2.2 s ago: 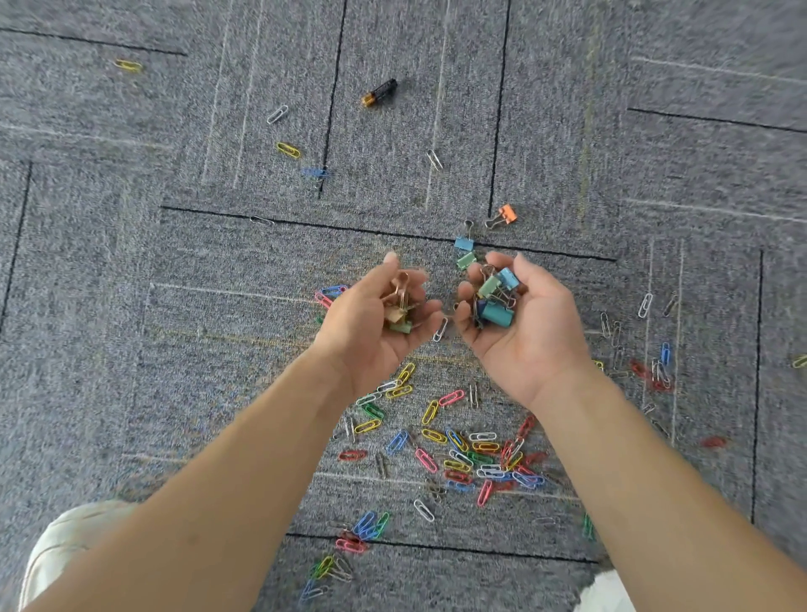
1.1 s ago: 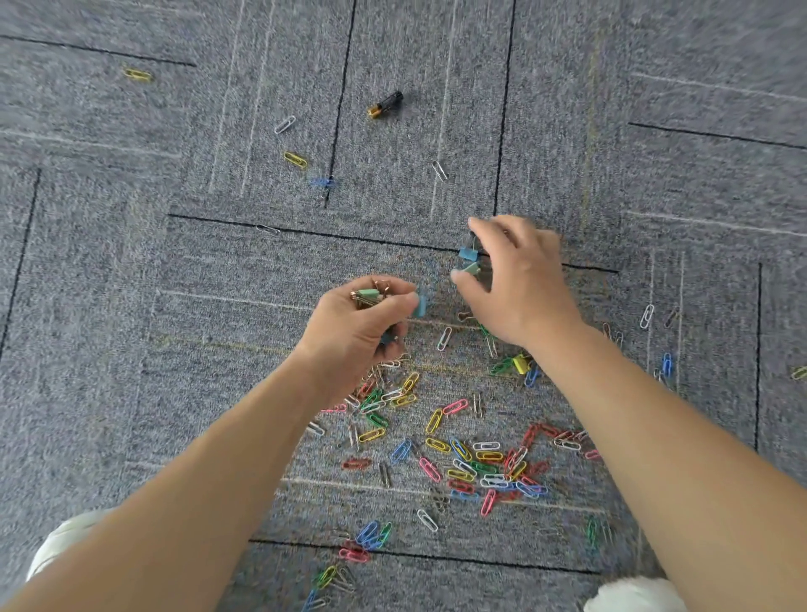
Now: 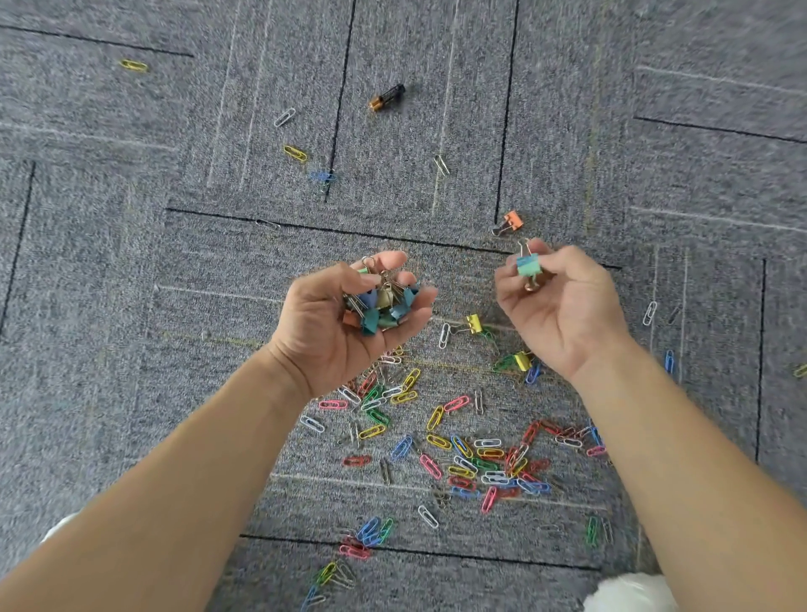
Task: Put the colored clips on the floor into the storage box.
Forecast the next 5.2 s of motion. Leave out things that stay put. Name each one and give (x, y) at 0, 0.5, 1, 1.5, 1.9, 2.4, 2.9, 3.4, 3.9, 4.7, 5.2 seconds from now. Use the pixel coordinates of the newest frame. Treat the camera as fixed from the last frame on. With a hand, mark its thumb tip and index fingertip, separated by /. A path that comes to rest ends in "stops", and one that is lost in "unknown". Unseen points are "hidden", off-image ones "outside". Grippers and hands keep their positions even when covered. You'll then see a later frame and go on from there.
bunch of colored binder clips: (380, 304) (383, 296) (383, 300) (329, 278) (297, 279) (211, 260) hidden hidden hidden hidden hidden
blue binder clip: (527, 261) (509, 254) (492, 246) (474, 239) (508, 269) hidden hidden hidden hidden hidden hidden
orange binder clip: (513, 221) (513, 221) (505, 224) (476, 216) (516, 238) hidden hidden hidden hidden hidden hidden
left hand: (381, 289)/(408, 263) (431, 310)/(414, 302) (436, 307)/(407, 317) (371, 274)/(359, 287) (285, 224)/(299, 283) (191, 178)/(209, 229) unknown
right hand: (527, 264)/(528, 247) (535, 211)/(532, 228) (486, 232)/(505, 251) (483, 218)/(471, 205) (424, 159)/(417, 172) (348, 225)/(329, 244) unknown

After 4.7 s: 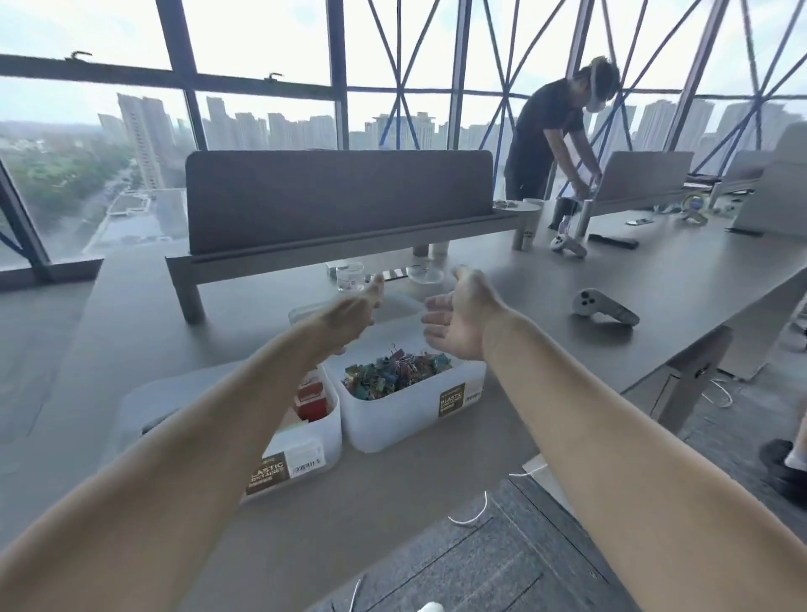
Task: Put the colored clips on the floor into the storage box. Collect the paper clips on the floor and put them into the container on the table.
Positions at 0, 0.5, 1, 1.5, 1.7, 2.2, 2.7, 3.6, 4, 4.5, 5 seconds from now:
left hand: (381, 274)/(384, 305) outside outside outside outside outside outside outside/(600, 579) outside/(612, 590) outside outside
right hand: (446, 274)/(420, 310) outside outside outside outside outside outside outside outside outside outside

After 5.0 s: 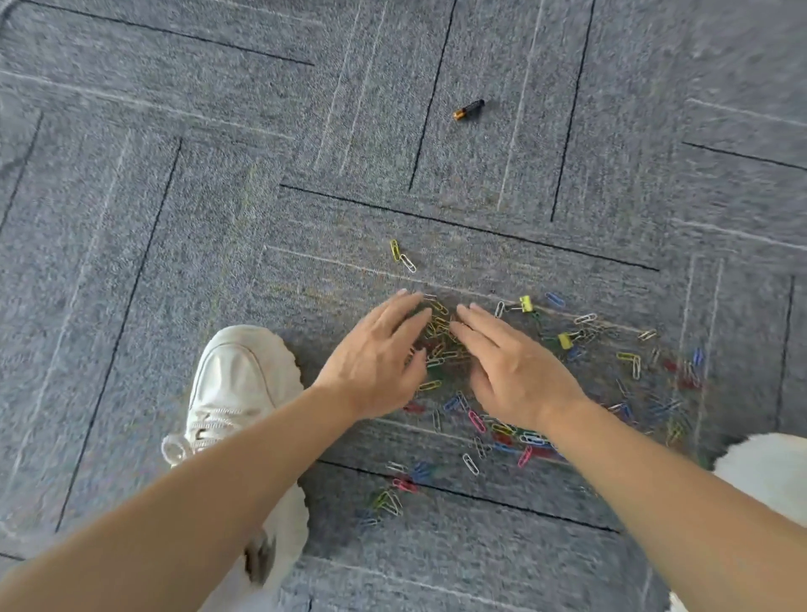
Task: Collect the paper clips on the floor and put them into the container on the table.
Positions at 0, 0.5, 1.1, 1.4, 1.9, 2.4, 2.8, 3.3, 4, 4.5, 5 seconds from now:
pile of colored paper clips: (473, 385) (507, 393) (519, 396) (528, 395) (530, 389) (513, 382) (509, 379) (510, 378) (510, 378) (514, 375) (523, 373)
left hand: (424, 348)/(424, 302) (478, 366)/(466, 288) (492, 445)/(460, 317) (505, 401)/(476, 321) (537, 385)/(508, 313) (428, 412)/(371, 376) (483, 403)/(445, 346) (424, 467)/(361, 455) (480, 487)/(445, 358) (512, 421)/(466, 321) (522, 431)/(493, 349)
right hand: (478, 366)/(458, 322) (521, 317)/(531, 265) (625, 384)/(678, 314) (741, 377)/outside (579, 375)/(615, 318) (652, 420)/(722, 402) (541, 388)/(583, 335) (573, 447)/(640, 423) (548, 537)/(603, 402) (515, 463)/(572, 354) (558, 444)/(608, 368)

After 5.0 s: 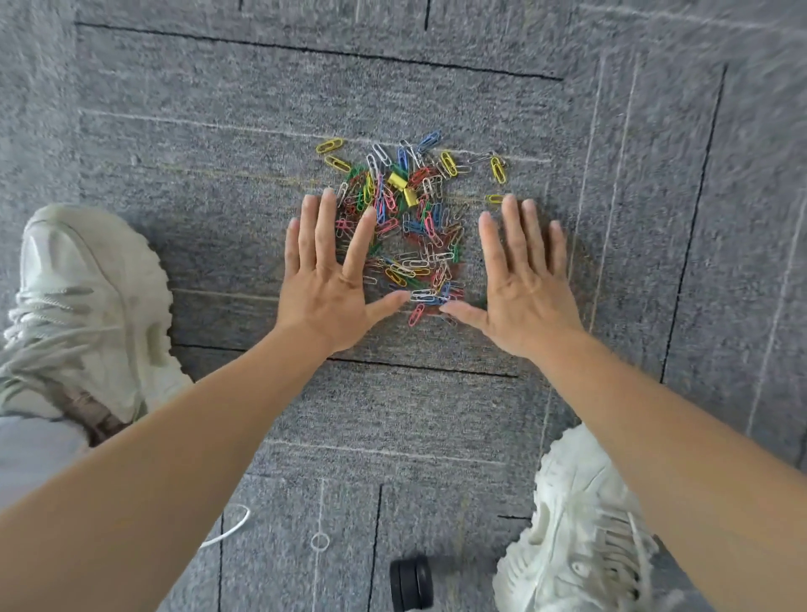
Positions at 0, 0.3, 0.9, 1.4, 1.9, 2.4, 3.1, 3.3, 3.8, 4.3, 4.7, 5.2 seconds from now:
yellow binder clip: (397, 182) (397, 182) (397, 182) (397, 182) (397, 182) (397, 182) (381, 175) (377, 173) (376, 191) (386, 197) (388, 200) (393, 202)
pile of colored paper clips: (406, 227) (418, 218) (395, 212) (395, 214) (380, 210) (382, 194) (389, 198) (369, 194) stops
left hand: (408, 289)/(364, 201) (436, 276)/(406, 172) (385, 298)/(363, 166) (391, 279)/(380, 138) (353, 273)/(313, 174) (381, 273)/(341, 140) (403, 206)/(382, 122) (361, 177)/(366, 161) (368, 192)/(366, 180) (382, 197)/(383, 176) (363, 199)/(360, 178) (399, 196)/(387, 187)
right hand: (443, 296)/(497, 207) (465, 268)/(546, 189) (437, 179)/(509, 121) (406, 233)/(450, 161) (390, 262)/(449, 201) (416, 243)/(455, 145) (418, 284)/(452, 282) (416, 310)/(449, 302) (469, 309)/(474, 298) (434, 273)/(439, 282) (397, 195)/(388, 178) (406, 190)/(432, 188)

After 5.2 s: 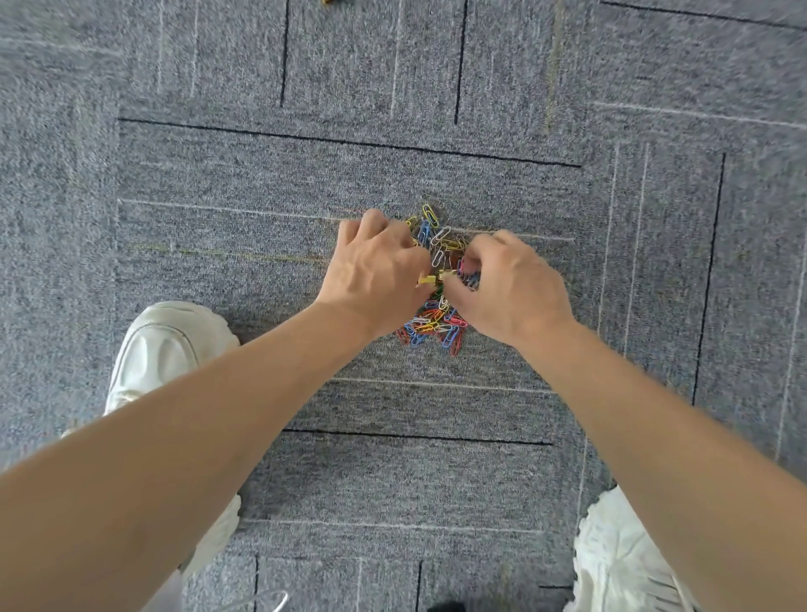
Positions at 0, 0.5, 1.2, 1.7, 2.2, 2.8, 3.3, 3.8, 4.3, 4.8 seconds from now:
yellow binder clip: (427, 279) (409, 260) (378, 257) (336, 207) (291, 154) (249, 112) hidden hidden hidden hidden
yellow binder clip: (446, 278) (443, 266) (440, 256) (424, 255) hidden hidden hidden hidden hidden hidden
small black and orange object: outside outside outside outside outside (362, 66) hidden hidden hidden hidden
left hand: (437, 277)/(422, 266) (422, 259)/(410, 256) (386, 243)/(394, 245) (413, 242)/(415, 241) (290, 141)/(288, 137) (245, 105)/(245, 106) unknown
right hand: (444, 272)/(467, 267) (451, 271)/(455, 272) (439, 265)/(442, 255) (423, 254)/(434, 251) (374, 67)/(372, 43) (362, 68)/(369, 59) unknown

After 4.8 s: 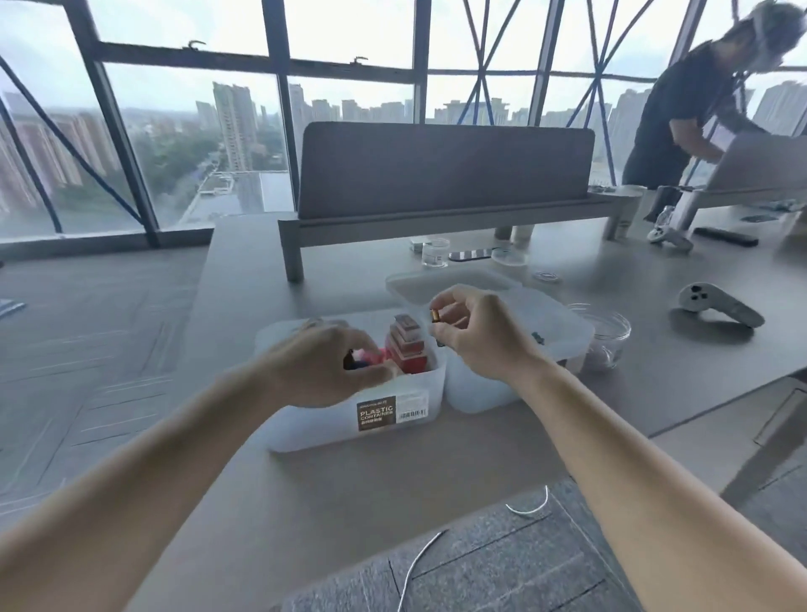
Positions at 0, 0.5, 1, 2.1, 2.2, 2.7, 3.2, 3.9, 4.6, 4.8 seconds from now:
left hand: (391, 367)/(378, 358) (327, 409)/(318, 393) outside outside outside outside outside outside outside outside
right hand: (431, 325)/(430, 312) (392, 351)/(392, 338) (664, 593)/(660, 570) outside outside outside outside outside outside outside

